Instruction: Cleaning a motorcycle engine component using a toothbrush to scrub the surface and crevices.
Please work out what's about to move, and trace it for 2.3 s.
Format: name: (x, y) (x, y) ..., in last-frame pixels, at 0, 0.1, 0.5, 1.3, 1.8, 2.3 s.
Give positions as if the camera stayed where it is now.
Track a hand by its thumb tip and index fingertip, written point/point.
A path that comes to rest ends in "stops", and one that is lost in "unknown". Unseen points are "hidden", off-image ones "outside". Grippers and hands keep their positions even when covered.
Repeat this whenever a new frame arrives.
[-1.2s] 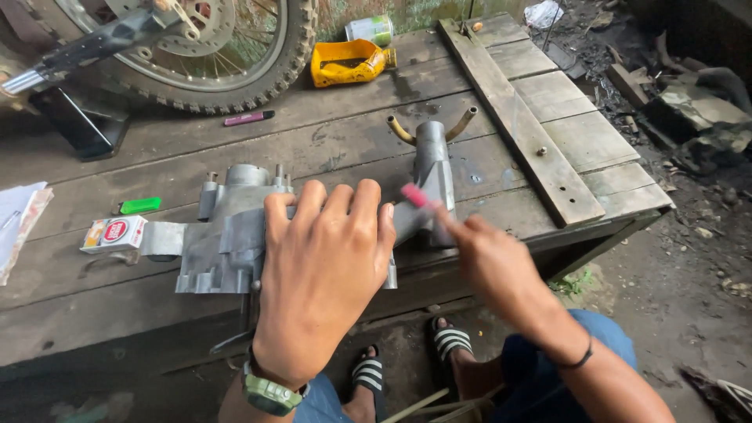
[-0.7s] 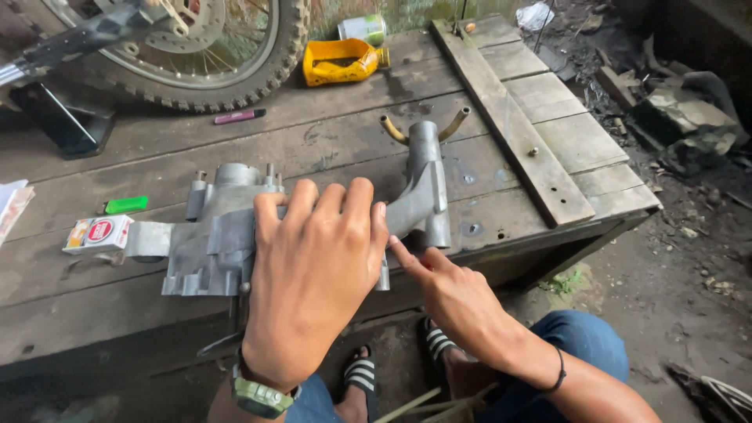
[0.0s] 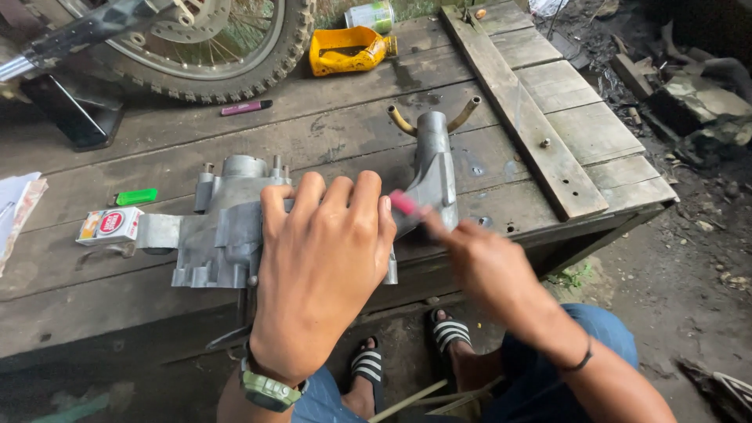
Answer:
pink toothbrush: (409, 207) (436, 180) (410, 208) (434, 179) (430, 183) (425, 187)
right hand: (458, 252)/(423, 207) (482, 231)/(452, 183) (466, 256)/(424, 211) (479, 224)/(448, 178) (446, 269)/(412, 223) (478, 242)/(442, 196)

